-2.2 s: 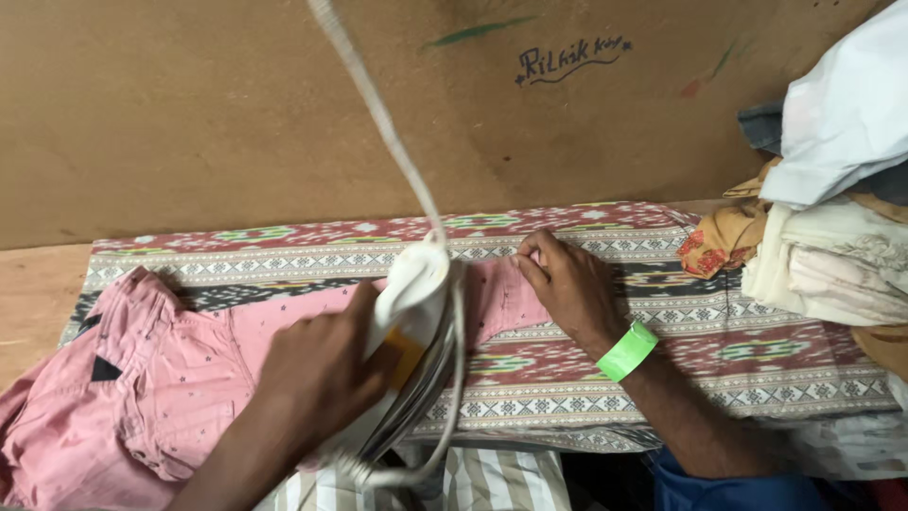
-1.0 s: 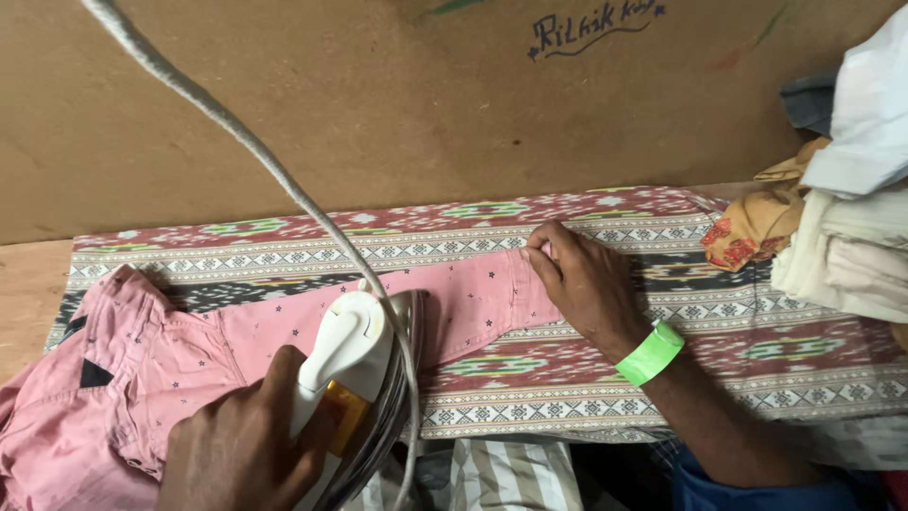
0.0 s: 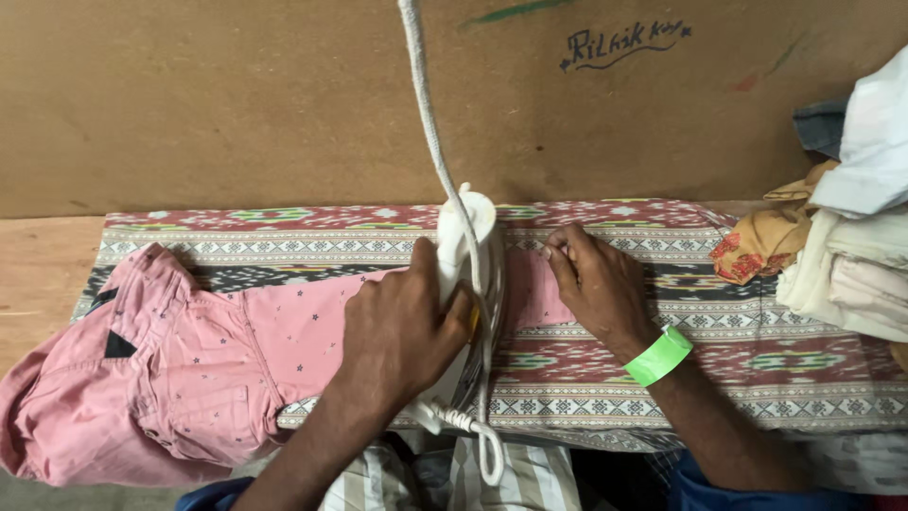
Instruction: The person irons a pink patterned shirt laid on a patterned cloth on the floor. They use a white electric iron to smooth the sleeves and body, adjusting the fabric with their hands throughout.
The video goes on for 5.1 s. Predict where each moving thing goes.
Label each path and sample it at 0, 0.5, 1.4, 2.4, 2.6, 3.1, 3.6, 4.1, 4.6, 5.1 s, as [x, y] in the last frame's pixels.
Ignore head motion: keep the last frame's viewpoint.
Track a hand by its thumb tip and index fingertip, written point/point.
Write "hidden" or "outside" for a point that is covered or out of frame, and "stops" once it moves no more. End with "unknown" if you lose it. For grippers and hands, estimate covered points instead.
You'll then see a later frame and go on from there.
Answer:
white electric iron: [460, 305] [358, 375] [446, 323] [449, 322] [432, 344] [358, 334] [317, 312] [306, 313] [349, 347] [410, 305]
pink patterned shirt: [206, 362] [199, 368] [203, 386] stops
left hand: [463, 292]/[426, 279] [371, 346]/[319, 354] [307, 345]/[285, 288] [263, 340]/[244, 293] [258, 342]/[240, 295] [243, 333]/[206, 293] [229, 326]/[198, 287] [237, 327]/[205, 289] stops
right hand: [551, 251]/[556, 247] [546, 258]/[551, 252] [585, 208]/[589, 211] [444, 323]/[395, 291] [445, 363]/[367, 337] [339, 336]/[259, 301] [287, 302]/[209, 272] [298, 299]/[208, 289] [345, 343]/[260, 329] [422, 306]/[357, 247]

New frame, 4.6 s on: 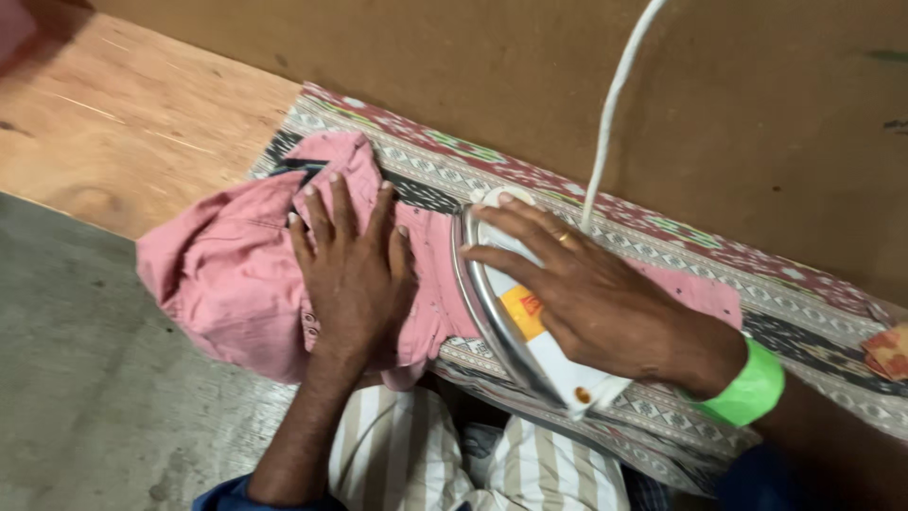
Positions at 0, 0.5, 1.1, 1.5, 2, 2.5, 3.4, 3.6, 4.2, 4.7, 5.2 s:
white electric iron: [539, 304] [604, 290] [538, 269] [557, 287] [617, 322] [529, 274] [679, 346] [688, 350] [718, 424] outside outside
left hand: [401, 233]/[385, 184] [408, 233]/[382, 184] [414, 233]/[387, 187] [427, 246]/[413, 200] [432, 250]/[420, 204] [431, 248]/[417, 202] [432, 250]/[421, 202] [432, 248]/[422, 199] [436, 245]/[426, 195] [438, 243]/[431, 192] [440, 244]/[435, 191]
right hand: [543, 298]/[475, 249] [629, 296]/[591, 215] [510, 266]/[521, 190] [523, 258]/[550, 202] [578, 282]/[611, 220] [492, 235]/[496, 166] [647, 279]/[684, 216] [663, 284]/[700, 223] [696, 360]/[738, 296] [801, 462]/[869, 405] outside

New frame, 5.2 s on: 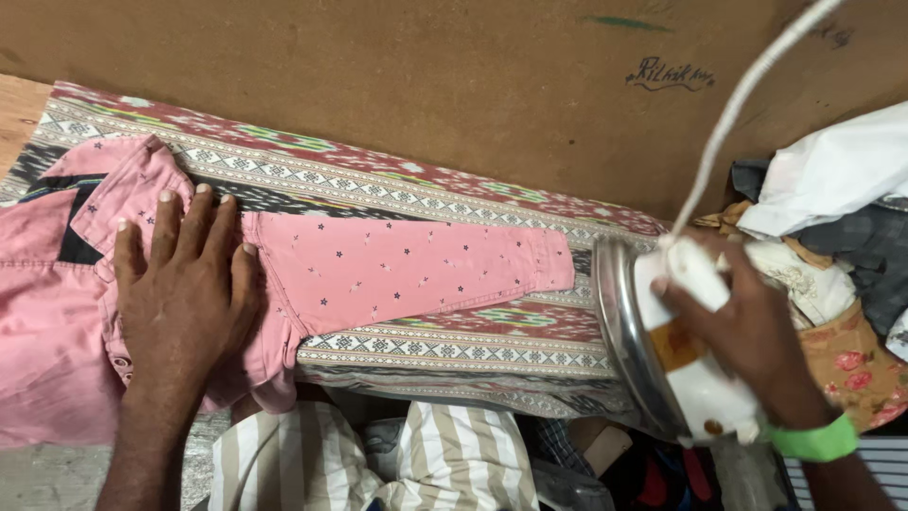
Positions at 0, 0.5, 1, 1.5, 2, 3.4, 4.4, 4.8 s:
white electric iron: [678, 338] [614, 291] [609, 289] [628, 307] [655, 291] [696, 286] stops
pink patterned shirt: [177, 291] [177, 291] [177, 291] [177, 291] [177, 291] [162, 281] [167, 291] [159, 287]
left hand: [250, 243]/[228, 184] [251, 241]/[227, 182] [254, 241]/[229, 183] [281, 249]/[259, 188] [533, 343]/[542, 276] [526, 241]/[519, 195] [550, 213]/[532, 202] [545, 255]/[540, 242]
right hand: [658, 284]/[681, 237] [596, 239]/[620, 201] [590, 239]/[619, 194] [602, 262]/[625, 206] [624, 252]/[648, 200] [552, 200]/[554, 201] [554, 289]/[574, 240] [540, 328]/[570, 276]

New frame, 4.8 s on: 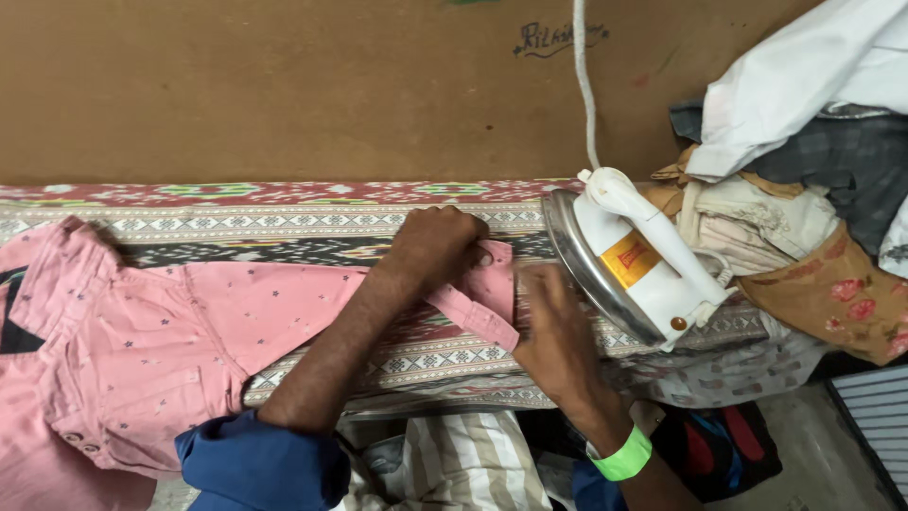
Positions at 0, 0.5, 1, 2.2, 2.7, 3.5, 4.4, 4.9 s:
white electric iron: [636, 261] [636, 261] [636, 261] [636, 298] [587, 315] [546, 303] [551, 306] [542, 310]
pink patterned shirt: [149, 355] [148, 365] [148, 368] [160, 360] [160, 363] [167, 353] [175, 356] [177, 355]
left hand: [488, 255]/[483, 243] [486, 323]/[497, 296] [463, 360]/[461, 339] [470, 325]/[458, 302] [450, 316]/[448, 305] [450, 346]/[450, 325] [442, 396]/[450, 374] [459, 369]/[453, 346]
right hand: [498, 328]/[514, 272] [505, 342]/[484, 313] [465, 314]/[473, 288] [623, 292]/[642, 244] [580, 323]/[580, 258] [534, 314]/[538, 251] [538, 319]/[546, 254] [532, 330]/[536, 261]

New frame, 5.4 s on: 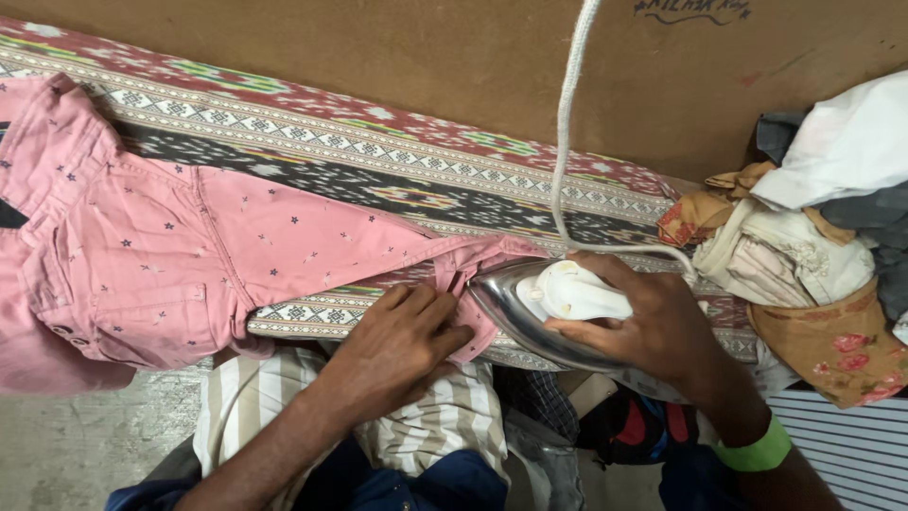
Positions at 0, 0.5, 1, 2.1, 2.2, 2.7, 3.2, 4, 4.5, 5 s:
white electric iron: [567, 312] [588, 304] [569, 317] [578, 319] [564, 324] [589, 306] [573, 317] [568, 330] [570, 306] [557, 315]
left hand: [451, 367]/[462, 330] [458, 362]/[464, 347] [459, 368]/[463, 362] [468, 368]/[470, 353] [469, 367]/[469, 351] [472, 355]/[475, 341] [453, 343]/[470, 325] [458, 350]/[474, 338] [448, 366]/[472, 349] [437, 346]/[452, 327]
right hand: [557, 334]/[575, 256] [568, 311]/[598, 239] [564, 346]/[580, 266] [566, 338]/[591, 261] [560, 356]/[577, 275] [567, 309]/[605, 244] [557, 333]/[585, 261] [551, 352]/[584, 268] [547, 312]/[585, 242] [540, 331]/[570, 255]

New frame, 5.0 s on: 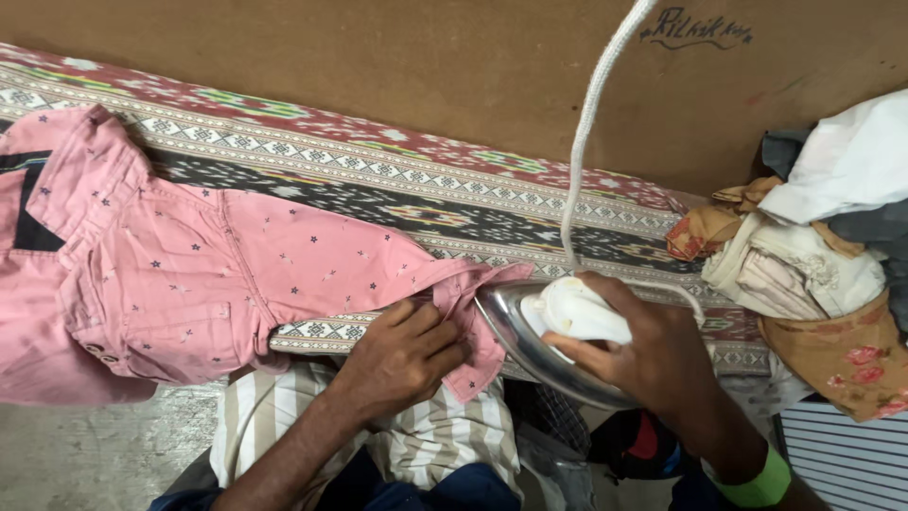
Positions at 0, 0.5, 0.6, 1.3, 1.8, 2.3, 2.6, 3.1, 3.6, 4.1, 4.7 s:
white electric iron: [567, 335] [552, 329] [547, 328] [545, 335] [586, 343] [583, 348] [556, 342] [568, 337] [573, 335] [588, 326] [585, 330]
left hand: [450, 364]/[464, 346] [449, 370]/[454, 360] [448, 370]/[452, 362] [438, 386]/[453, 365] [436, 382]/[451, 363] [425, 394]/[453, 371] [428, 392]/[455, 373] [448, 396]/[458, 386] [450, 405]/[460, 393] [443, 388]/[457, 363] [443, 396]/[455, 375]
right hand: [551, 350]/[580, 277] [539, 357]/[556, 277] [534, 354]/[551, 275] [534, 365]/[546, 280] [573, 363]/[585, 283] [576, 372]/[587, 292] [549, 371]/[559, 286] [563, 363]/[573, 283] [568, 366]/[573, 283] [582, 349]/[599, 273] [580, 351]/[600, 277]

